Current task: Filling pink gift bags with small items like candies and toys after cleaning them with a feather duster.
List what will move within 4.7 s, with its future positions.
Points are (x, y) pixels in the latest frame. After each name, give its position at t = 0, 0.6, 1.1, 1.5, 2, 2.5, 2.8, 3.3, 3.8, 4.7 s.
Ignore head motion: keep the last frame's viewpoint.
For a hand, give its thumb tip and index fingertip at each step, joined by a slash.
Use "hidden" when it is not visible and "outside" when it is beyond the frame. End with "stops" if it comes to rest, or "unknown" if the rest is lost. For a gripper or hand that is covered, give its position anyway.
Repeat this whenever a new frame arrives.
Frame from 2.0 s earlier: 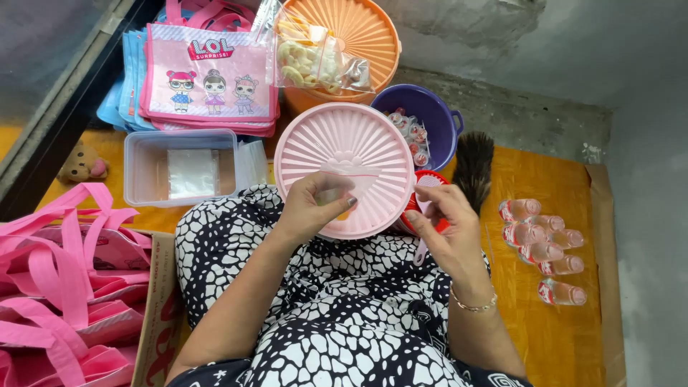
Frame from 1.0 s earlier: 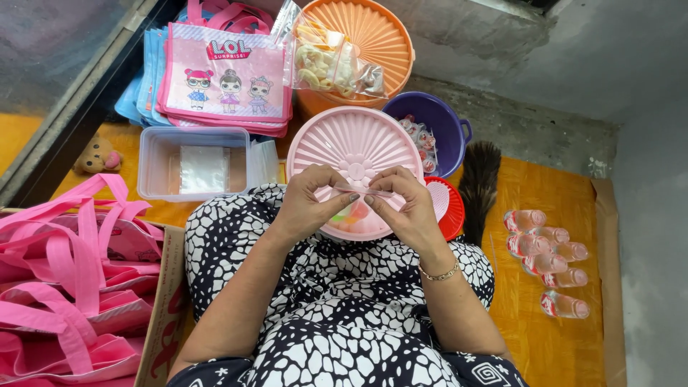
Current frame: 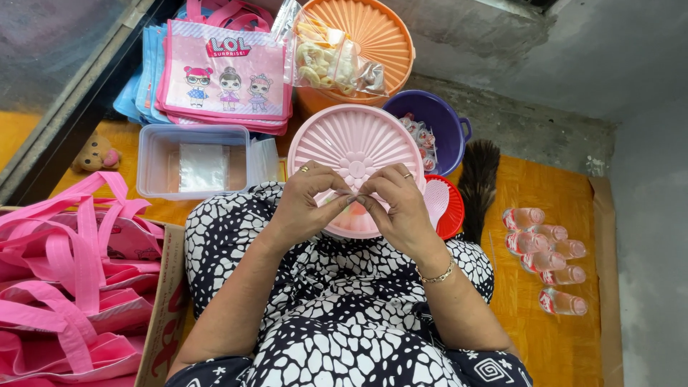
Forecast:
left hand: (353, 197)/(350, 196) (357, 199)/(351, 201) (359, 201)/(358, 203) (363, 205)/(359, 205) (362, 205)/(356, 204) (346, 199)/(344, 201) (350, 200)/(347, 201) (343, 204)/(340, 206) (343, 201)/(337, 204) (347, 193)/(353, 192)
right hand: (358, 195)/(361, 197) (363, 202)/(368, 200) (372, 203)/(375, 201) (372, 205)/(377, 203) (373, 201)/(375, 201) (382, 202)/(383, 200) (363, 200)/(364, 198) (356, 201)/(357, 201) (354, 199)/(356, 200) (365, 188)/(366, 190)

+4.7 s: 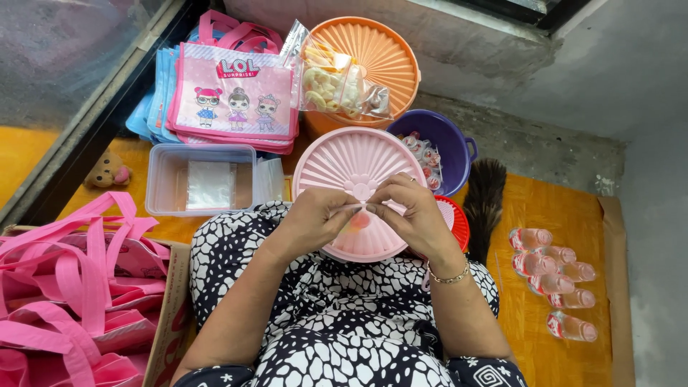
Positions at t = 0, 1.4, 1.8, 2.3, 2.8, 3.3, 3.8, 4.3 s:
small clear bag of colorful candies: (358, 218) (359, 210) (358, 214) (356, 210) (360, 211) (366, 208) (383, 110) (369, 85)
left hand: (352, 212)/(358, 210) (359, 219)/(351, 184) (357, 226)/(354, 202) (357, 214)/(348, 178) (361, 225)/(354, 205) (361, 201)/(361, 196) (361, 102)/(373, 102) (343, 74)/(331, 44)
right hand: (369, 207)/(371, 209) (376, 209)/(370, 200) (374, 212)/(371, 203) (376, 207)/(371, 199) (368, 216)/(370, 200) (383, 204)/(378, 194) (395, 116)/(400, 98) (381, 77)/(383, 73)

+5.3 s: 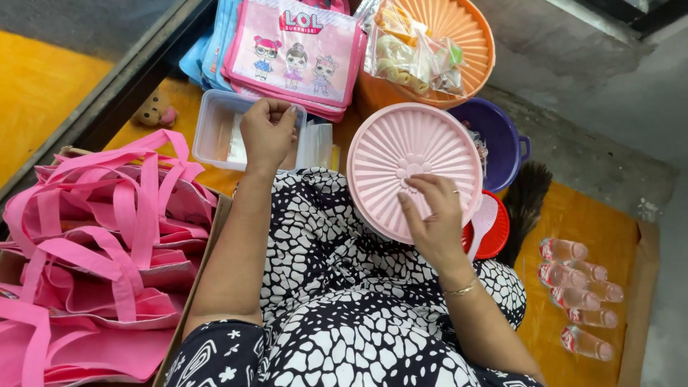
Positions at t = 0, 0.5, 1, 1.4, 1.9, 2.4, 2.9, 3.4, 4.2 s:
pink LOL Surprise gift bag: (295, 52) (295, 52) (302, 50) (300, 42) (330, 52) (449, 206) (437, 204) (444, 220) (426, 186)
brown feather duster: (522, 210) (522, 210) (522, 210) (522, 210) (522, 210) (522, 210) (522, 210) (508, 210) (570, 203)
left hand: (291, 111)/(290, 109) (262, 70)/(242, 64) (252, 76)/(234, 64) (244, 38)/(236, 36) outside (376, 207)/(365, 173) (371, 209)/(362, 202) (386, 224)/(386, 217) (406, 227)/(407, 220)
right hand: (400, 192)/(403, 179) (371, 194)/(382, 186) (377, 194)/(383, 181) (378, 197)/(385, 185) (406, 195)/(395, 181) (482, 221)/(503, 192) (484, 205)/(507, 187) (491, 272)/(499, 272) (563, 263)/(549, 273)

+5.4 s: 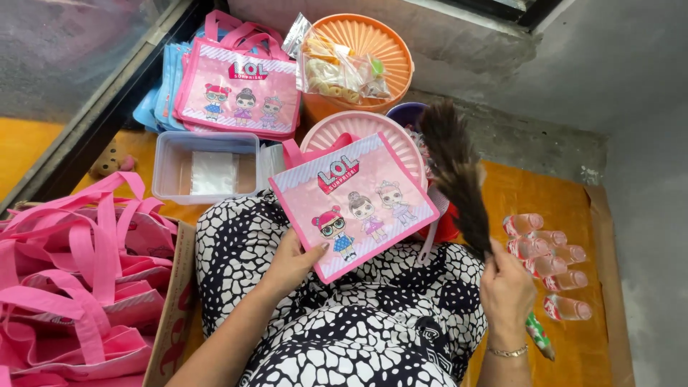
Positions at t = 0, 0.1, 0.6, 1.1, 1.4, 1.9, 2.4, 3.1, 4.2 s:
pink LOL Surprise gift bag: (354, 205) (353, 208) (357, 189) (374, 194) (372, 184) (368, 180) (367, 182) (361, 192) (351, 196)
brown feather duster: (459, 183) (468, 184) (495, 185) (547, 173) (370, 217) (356, 225) (371, 207) (372, 217) (458, 183)
left hand: (322, 248)/(318, 231) (325, 248)/(321, 227) (318, 225)/(327, 182) (334, 214)/(342, 206) (320, 221)/(334, 207) (318, 233)/(324, 231) (343, 248)/(361, 227) (337, 249)/(349, 232) (306, 225)/(290, 208)
right hand: (493, 257)/(490, 236) (490, 263)/(490, 243) (514, 266)/(519, 247) (535, 281)/(549, 261) (448, 275)/(437, 252) (437, 282)/(425, 260) (447, 284)/(440, 257) (449, 277)/(442, 258) (494, 253)/(496, 241)

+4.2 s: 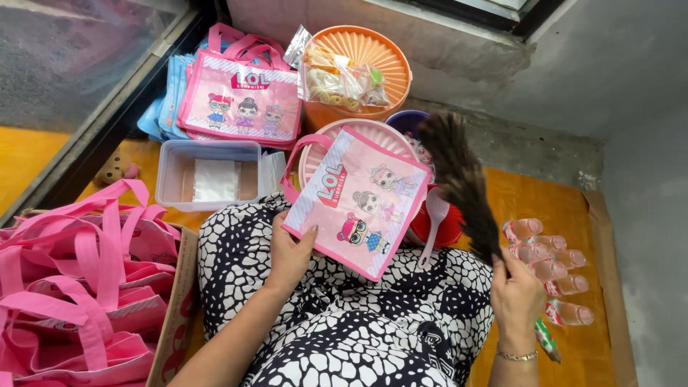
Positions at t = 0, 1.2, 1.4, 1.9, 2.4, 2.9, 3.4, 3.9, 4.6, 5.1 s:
pink LOL Surprise gift bag: (357, 201) (351, 204) (355, 205) (351, 202) (348, 207) (370, 205) (385, 197) (357, 213) (353, 202) (351, 207)
brown feather duster: (462, 188) (430, 190) (360, 223) (378, 214) (416, 212) (463, 207) (573, 191) (381, 202) (501, 186) (473, 187)
left hand: (313, 230)/(297, 213) (299, 205)/(292, 185) (296, 197)/(294, 174) (332, 184)/(325, 161) (357, 169)/(337, 140) (366, 163)/(367, 155) (357, 181)/(363, 174) (318, 232)/(306, 209) (304, 202)/(294, 169) (280, 169)/(293, 185)
right hand: (499, 256)/(501, 245) (471, 271)/(472, 251) (435, 281)/(429, 260) (440, 292)/(435, 270) (471, 293)/(472, 275) (506, 295)/(512, 282) (561, 304)/(562, 296) (435, 276)/(434, 259) (520, 260)/(524, 244) (500, 256)/(506, 245)

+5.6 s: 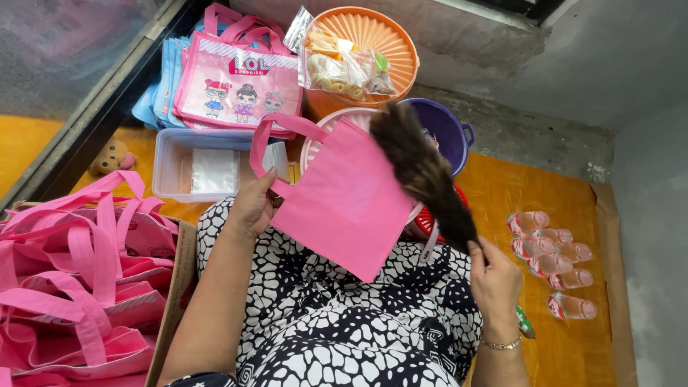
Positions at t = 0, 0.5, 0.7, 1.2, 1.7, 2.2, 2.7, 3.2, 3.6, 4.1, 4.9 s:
pink LOL Surprise gift bag: (346, 199) (353, 204) (329, 241) (221, 221) (374, 166) (374, 189) (361, 172) (361, 160) (358, 160) (362, 159) (366, 157)
brown feather duster: (427, 177) (457, 184) (447, 183) (328, 213) (483, 172) (452, 185) (455, 187) (465, 193) (458, 206) (515, 202) (392, 238)
left hand: (271, 172)/(280, 179) (304, 211)/(294, 197) (273, 228)/(262, 217) (171, 232)/(130, 232) (347, 215)/(327, 217) (358, 249)/(342, 215) (374, 244)/(375, 222) (366, 207)/(368, 204) (353, 199)/(360, 198) (352, 195)/(350, 162) (354, 195)/(358, 197)
right hand: (474, 246)/(479, 238) (492, 258)/(497, 249) (488, 264)/(492, 253) (413, 281)/(403, 264) (504, 273)/(502, 261) (481, 271)/(480, 262) (484, 274)/(485, 266) (505, 291)/(507, 276) (508, 303)/(514, 287) (537, 280)/(544, 269) (472, 302)/(466, 289)

